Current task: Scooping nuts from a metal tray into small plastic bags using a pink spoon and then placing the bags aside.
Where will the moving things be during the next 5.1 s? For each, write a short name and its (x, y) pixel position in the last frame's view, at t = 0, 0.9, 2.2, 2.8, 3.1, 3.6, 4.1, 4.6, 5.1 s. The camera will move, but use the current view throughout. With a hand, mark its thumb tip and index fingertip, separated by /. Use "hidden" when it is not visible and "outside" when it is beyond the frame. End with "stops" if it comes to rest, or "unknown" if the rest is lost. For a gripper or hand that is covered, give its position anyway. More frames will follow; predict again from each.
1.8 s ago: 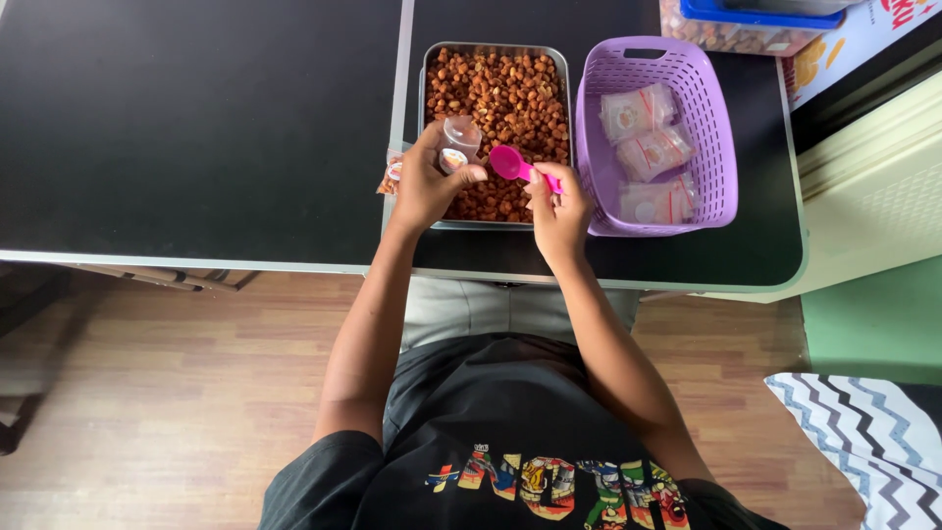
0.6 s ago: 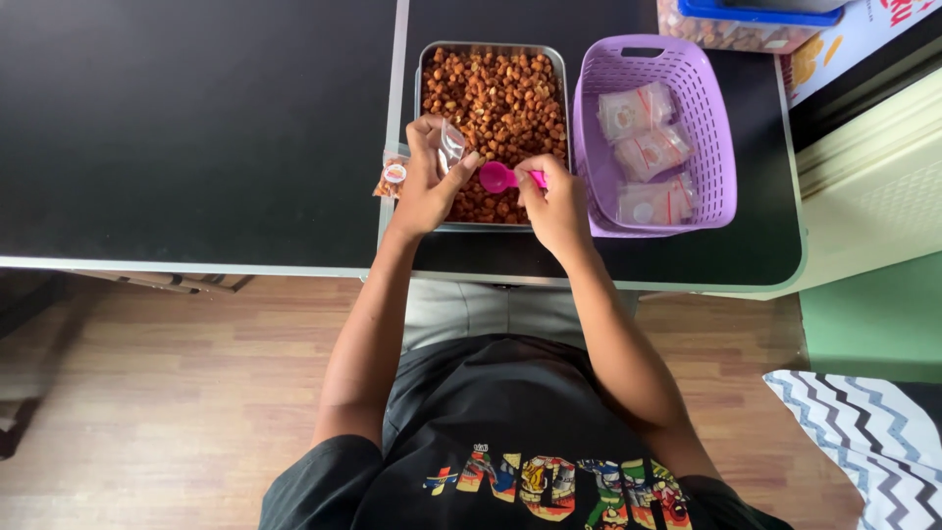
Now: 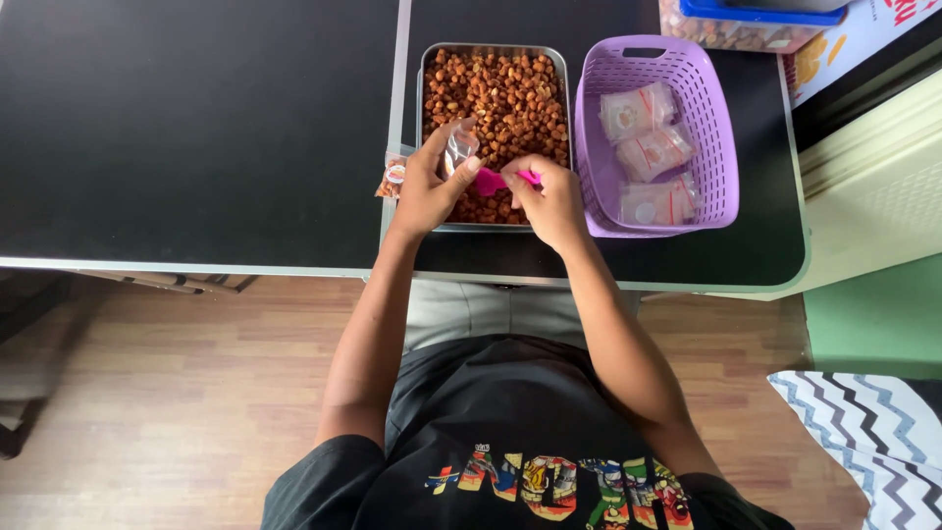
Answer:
pink plastic spoon: (502, 180) (540, 157) (505, 160) (523, 150) (517, 159) stops
small clear zip bag with round sticker: (461, 146) (467, 155) (467, 162) (465, 160) (462, 165) (457, 164) (459, 146) (470, 154) (466, 149)
left hand: (482, 158)/(473, 118) (490, 165)/(476, 135) (499, 179)/(475, 139) (503, 183)/(476, 142) (503, 195)/(478, 162) (501, 199)/(470, 163) (487, 162)/(469, 147) (496, 171)/(485, 159) (491, 165)/(480, 163)
right hand: (509, 174)/(503, 173) (556, 152)/(552, 149) (514, 174)/(507, 165) (539, 164)/(535, 154) (526, 163)/(524, 156) stops

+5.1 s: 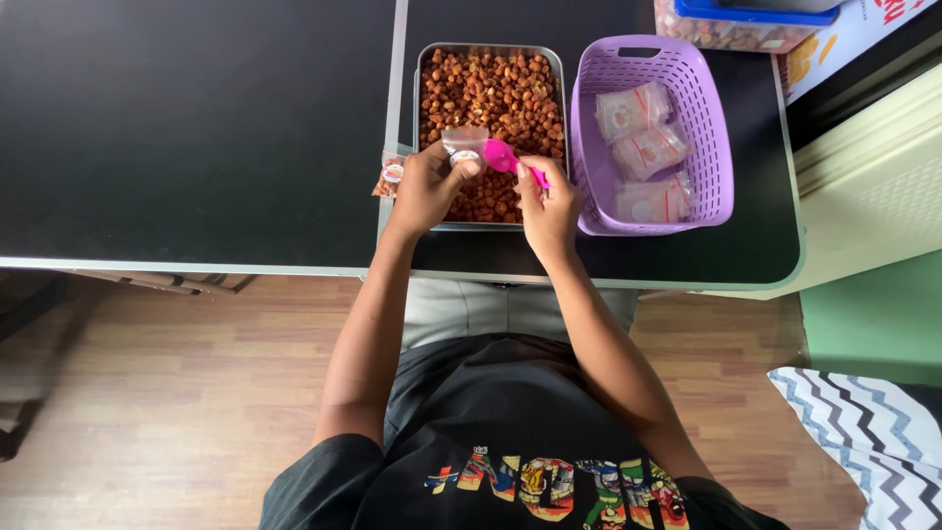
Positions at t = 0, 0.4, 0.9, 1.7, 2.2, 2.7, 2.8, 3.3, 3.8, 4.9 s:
pink plastic spoon: (514, 163) (515, 165) (514, 166) (512, 165) (519, 172) (503, 181) (501, 181) (497, 184) (497, 183) (541, 155)
left hand: (488, 163)/(477, 161) (480, 149)/(486, 140) (468, 147)/(470, 134) (484, 163)/(471, 139) (455, 152)/(456, 126) (470, 160)/(466, 133) (471, 160)/(465, 130) (474, 160)/(468, 131) (475, 162)/(469, 133) (494, 179)/(481, 141)
right hand: (522, 163)/(520, 159) (522, 164)/(520, 160) (521, 165)/(520, 160) (520, 165)/(518, 162) (524, 172)/(523, 167) (505, 181)/(506, 179) (503, 182)/(504, 181) (504, 176)/(502, 179) (507, 172)/(502, 175) (559, 150)/(559, 149)

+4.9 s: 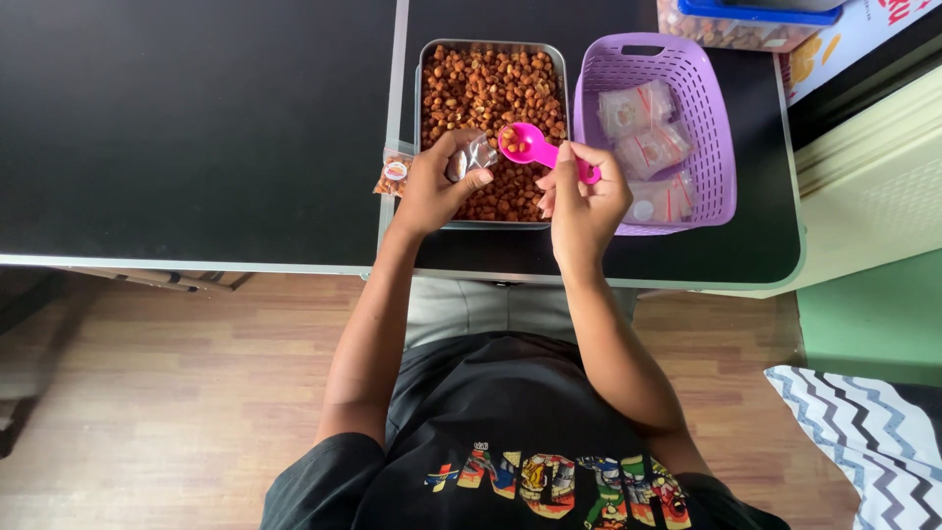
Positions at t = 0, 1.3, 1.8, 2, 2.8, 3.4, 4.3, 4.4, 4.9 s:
pink plastic spoon: (546, 153) (519, 164) (532, 154) (527, 159) (519, 170) (526, 162) (500, 188) stops
small clear zip bag with round sticker: (471, 158) (468, 161) (466, 148) (467, 154) (448, 152) (449, 156) (457, 147) stops
left hand: (498, 177)/(485, 139) (501, 183)/(482, 142) (484, 160)/(475, 134) (490, 172)/(468, 149) (487, 167)/(463, 144) (479, 165)/(445, 139) (478, 154)/(468, 134) (475, 153)/(469, 127) (471, 146)/(464, 105)
right hand: (565, 149)/(564, 147) (522, 169)/(522, 158) (542, 164)/(542, 154) (539, 164)/(539, 156) (524, 168)/(525, 161) (524, 169)/(523, 162) (505, 182)/(502, 180) stops

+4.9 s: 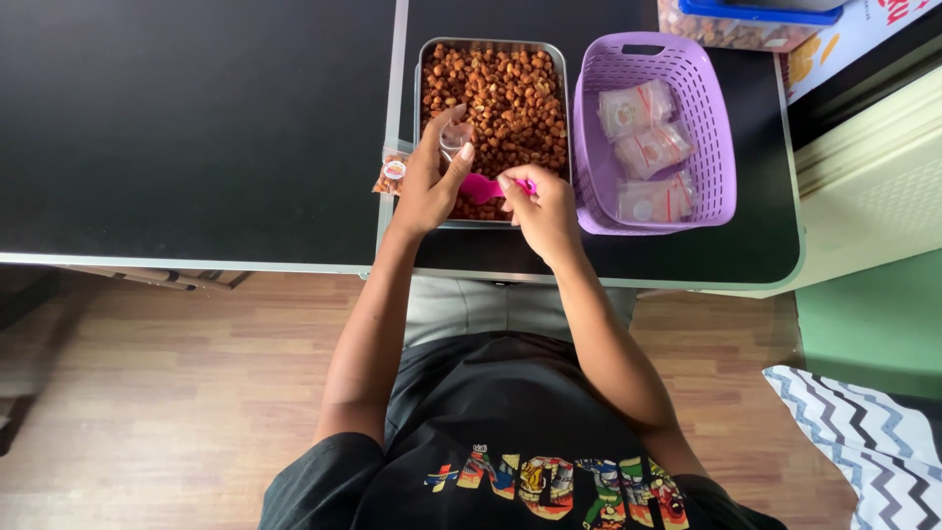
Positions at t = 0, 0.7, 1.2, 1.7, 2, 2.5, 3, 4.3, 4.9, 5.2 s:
pink plastic spoon: (496, 188) (509, 179) (543, 150) (521, 149) (504, 150) (528, 149) (523, 160) stops
small clear zip bag with round sticker: (455, 141) (452, 142) (461, 147) (467, 155) (465, 156) (460, 147) (462, 147) (448, 149) (460, 153) (471, 156)
left hand: (471, 144)/(464, 102) (468, 143)/(458, 100) (479, 159)/(469, 117) (494, 173)/(480, 132) (490, 169)/(479, 132) (478, 156)/(460, 120) (479, 150)/(480, 133) (479, 153)/(452, 128) (490, 162)/(466, 144) (498, 168)/(488, 149)
right hand: (504, 180)/(500, 179) (524, 168)/(521, 167) (563, 147)/(558, 144) (527, 149)/(526, 139) (510, 161)/(505, 151) (536, 158)/(535, 148) (525, 164)/(523, 156) stops

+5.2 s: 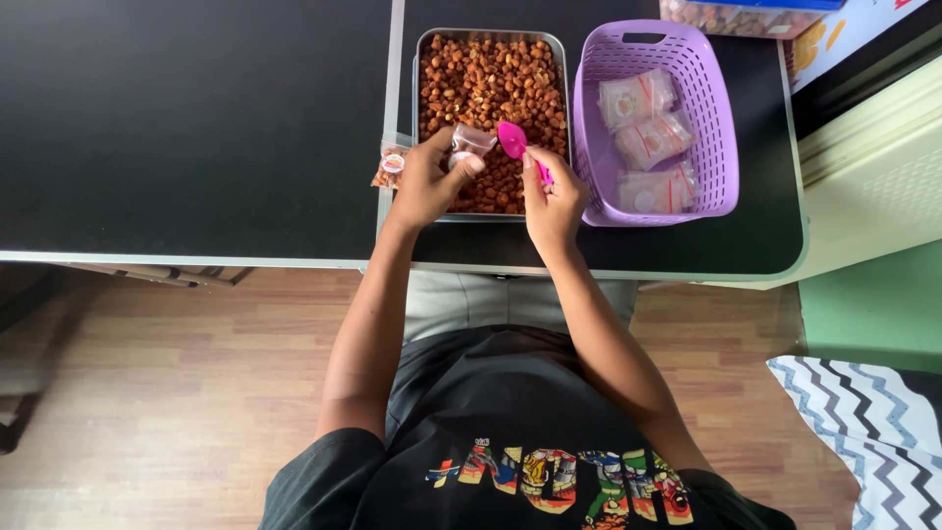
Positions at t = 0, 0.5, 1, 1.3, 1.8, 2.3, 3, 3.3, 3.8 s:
pink plastic spoon: (524, 153) (524, 155) (506, 180) (506, 180) (504, 173) (501, 165) stops
small clear zip bag with round sticker: (468, 149) (452, 145) (468, 154) (480, 160) (494, 174) (494, 179) (493, 186) stops
left hand: (496, 161)/(486, 142) (490, 155)/(471, 131) (488, 155)/(492, 150) (497, 166)/(497, 158) (510, 160)/(519, 163) (505, 179)/(505, 167) (502, 170)/(509, 166) (504, 175)/(512, 171) (506, 185)/(504, 169)
right hand: (530, 157)/(527, 151) (530, 158)/(528, 151) (519, 170)/(520, 167) (510, 169)/(515, 154) (506, 172)/(509, 151) (496, 181)/(502, 170) (498, 177)/(506, 164) (496, 182)/(503, 173) (507, 179)/(513, 176)

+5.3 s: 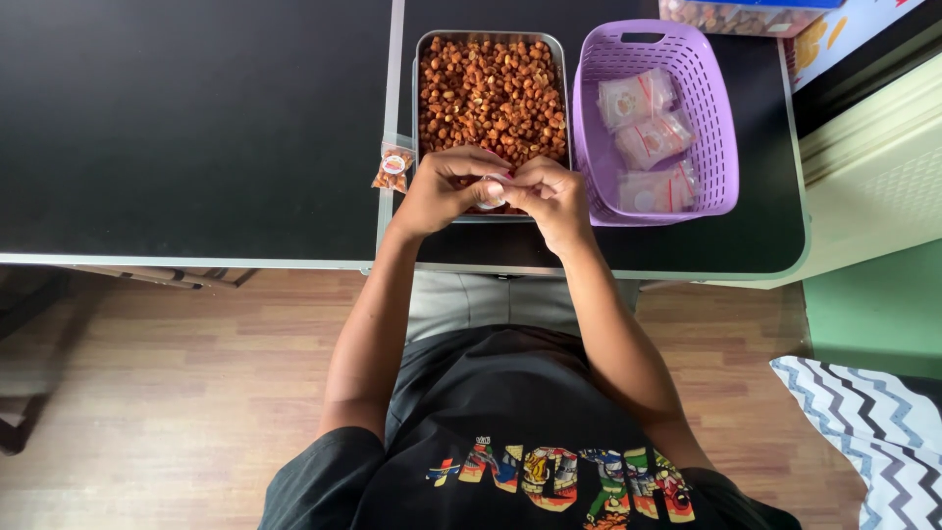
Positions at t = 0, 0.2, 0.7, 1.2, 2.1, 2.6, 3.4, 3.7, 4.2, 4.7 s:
small clear zip bag with round sticker: (492, 193) (492, 193) (490, 191) (489, 192) (396, 148) (355, 155) hidden hidden (358, 158) (358, 158)
left hand: (506, 188)/(509, 172) (508, 186)/(508, 171) (510, 182)/(509, 173) (510, 180)/(507, 185) (422, 159)/(388, 129) (366, 158)/(333, 133) (399, 156)/(393, 139) (400, 155)/(389, 136) (382, 174)/(418, 154) (474, 168)/(492, 155)
right hand: (494, 189)/(504, 181) (498, 189)/(504, 179) (506, 186)/(507, 181) (505, 182)/(506, 184) (522, 168)/(519, 163) (519, 168)/(514, 165) (519, 169)/(513, 167) (519, 170)/(513, 168) (519, 171)/(514, 168) (510, 183)/(509, 175)

